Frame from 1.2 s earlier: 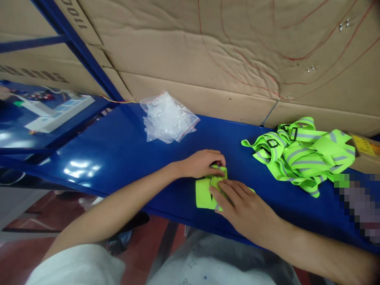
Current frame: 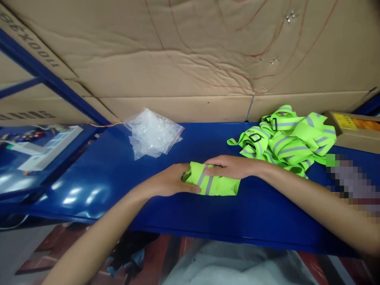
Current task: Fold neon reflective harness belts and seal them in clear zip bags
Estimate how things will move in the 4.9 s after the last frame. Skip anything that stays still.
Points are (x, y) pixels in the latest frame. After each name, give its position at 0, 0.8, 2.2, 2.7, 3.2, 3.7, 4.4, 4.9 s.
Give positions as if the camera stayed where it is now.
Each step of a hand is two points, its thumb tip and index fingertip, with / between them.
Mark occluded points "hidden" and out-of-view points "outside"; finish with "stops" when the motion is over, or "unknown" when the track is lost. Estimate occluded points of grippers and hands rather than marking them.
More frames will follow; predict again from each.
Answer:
neon reflective harness belt: (213, 180) (214, 173) hidden (272, 177) (247, 212) (248, 193) (260, 173) (258, 172)
clear zip bag: hidden hidden (203, 132) (215, 179) (215, 157) (206, 149) (237, 116) (231, 120)
left hand: (202, 191)/(200, 181) (213, 174)/(203, 156) (177, 148)/(191, 149) (202, 211)/(209, 186) (219, 166)/(219, 163) (223, 177)/(228, 178) (223, 163)/(216, 165) (226, 166)/(225, 173)
right hand: (203, 173)/(201, 176) (210, 154)/(213, 165) unknown

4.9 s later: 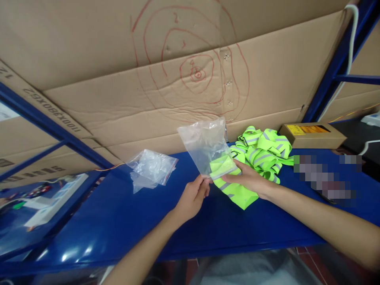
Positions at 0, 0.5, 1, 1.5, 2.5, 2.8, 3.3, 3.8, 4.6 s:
neon reflective harness belt: (233, 181) (232, 184) (233, 185) (229, 185) (229, 182) (224, 179) (221, 174) (216, 171) (220, 175)
clear zip bag: (205, 146) (210, 140) (207, 149) (195, 150) (201, 161) (202, 160) (209, 153) (209, 152) (216, 153)
left hand: (209, 181)/(210, 188) (203, 174)/(211, 166) (205, 183)/(210, 172) (203, 181)/(208, 172) (213, 184)/(214, 190) (216, 189)/(219, 193) (231, 193)/(228, 176) (225, 188)/(224, 173) (221, 188)/(223, 178)
right hand: (221, 176)/(220, 164) (221, 183)/(220, 165) (221, 185)/(218, 170) (218, 184)/(216, 165) (219, 169)/(220, 168) (218, 171)/(223, 169) (227, 162)/(231, 170) (221, 168)/(223, 157) (229, 167)/(226, 168)

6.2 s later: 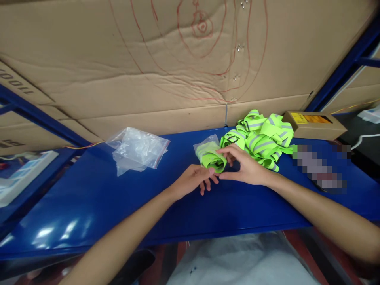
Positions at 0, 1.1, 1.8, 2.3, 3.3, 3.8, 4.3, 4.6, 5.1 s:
neon reflective harness belt: (211, 158) (216, 176) (218, 201) (214, 190) (215, 191) (216, 192) (218, 196) (218, 197) (220, 201)
clear zip bag: (208, 153) (214, 171) (216, 198) (213, 188) (214, 188) (215, 190) (216, 194) (217, 194) (219, 198)
left hand: (216, 167)/(218, 178) (210, 182)/(200, 157) (213, 168)/(211, 164) (205, 159)/(205, 160) (202, 156)/(205, 159) (204, 158)/(206, 161) (210, 163)/(210, 163) (211, 165)/(211, 164) (213, 168)/(214, 167)
right hand: (219, 176)/(217, 155) (240, 152)/(231, 145) (221, 171)/(224, 169) (226, 159)/(229, 161) (227, 155)/(232, 159) (225, 158)/(227, 160) (224, 163)/(227, 163) (224, 164)/(226, 164) (223, 168)/(225, 169)

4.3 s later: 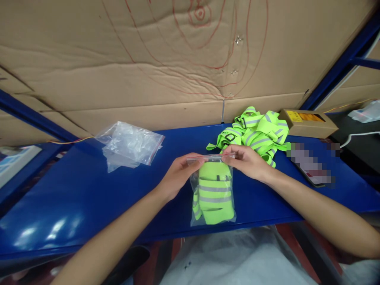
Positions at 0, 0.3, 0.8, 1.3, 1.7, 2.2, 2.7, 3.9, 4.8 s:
neon reflective harness belt: (214, 193) (214, 193) (216, 198) (217, 197) (218, 199) (219, 205) (219, 207) (220, 196) (219, 200)
clear zip bag: (213, 191) (213, 191) (215, 194) (216, 195) (217, 196) (218, 202) (218, 203) (218, 193) (218, 198)
left hand: (206, 160)/(206, 160) (207, 162)/(208, 160) (210, 165)/(210, 164) (207, 160)/(207, 163) (209, 164)/(209, 164) (212, 168)/(209, 169) (213, 170)/(210, 171) (204, 159)/(202, 162) (208, 165)/(206, 169)
right hand: (221, 159)/(223, 160) (221, 161)/(223, 161) (219, 164)/(221, 165) (219, 166)/(222, 165) (219, 167)/(221, 167) (218, 171)/(220, 171) (216, 172)/(217, 171) (218, 163)/(218, 164) (218, 166)/(217, 167)

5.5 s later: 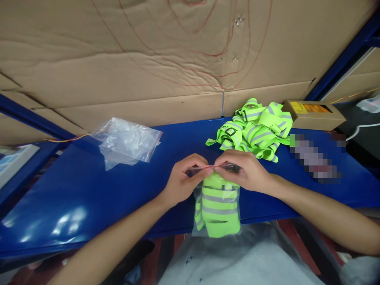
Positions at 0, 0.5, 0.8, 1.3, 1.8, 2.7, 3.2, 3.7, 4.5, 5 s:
neon reflective harness belt: (218, 204) (211, 192) (209, 193) (216, 181) (215, 178) (143, 192) hidden hidden (120, 143) (120, 143)
clear zip bag: (217, 201) (211, 190) (208, 191) (215, 179) (213, 175) (140, 191) hidden hidden (118, 144) (118, 144)
stack of clear zip bags: (128, 142) (128, 142) (128, 142) (128, 142) (128, 142) (128, 142) (128, 142) (128, 142) (165, 132) (157, 131)
left hand: (212, 171)/(210, 173) (204, 158)/(201, 162) (205, 159)/(201, 163) (195, 146)/(202, 149) (188, 143)/(199, 148) (121, 199)/(115, 181) unknown
right hand: (216, 170)/(216, 171) (220, 155)/(220, 156) (219, 156)/(220, 159) (227, 143)/(229, 150) (222, 149)/(220, 147) (208, 188)/(199, 176) (209, 195)/(200, 188) (210, 196)/(201, 191) (213, 176)/(208, 174) (229, 141)/(230, 126)

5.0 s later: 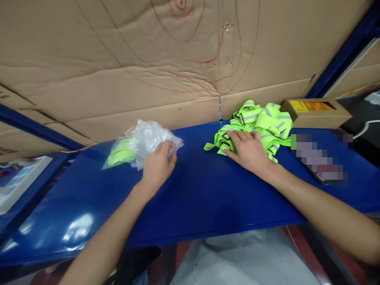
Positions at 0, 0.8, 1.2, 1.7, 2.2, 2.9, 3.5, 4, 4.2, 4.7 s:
neon reflective harness belt: (229, 141) (226, 175) (220, 162) (210, 158) (212, 168) (176, 152) (175, 155) (177, 155) (185, 155) (190, 157)
left hand: (176, 154)/(175, 149) (206, 181)/(209, 167) (198, 164)/(205, 161) (191, 153)/(191, 157) (183, 173)/(202, 149) (144, 139)/(158, 139) (125, 127)/(135, 127) (128, 128)/(132, 133) (147, 138)/(139, 134) (212, 189)/(218, 172)
right hand: (227, 146)/(227, 130) (219, 152)/(211, 150) (227, 135)/(221, 131) (214, 157)/(209, 152) (228, 139)/(210, 145) (214, 172)/(206, 167) (215, 176)/(216, 179) (215, 178)/(222, 170) (224, 165)/(221, 160) (228, 145)/(228, 144)

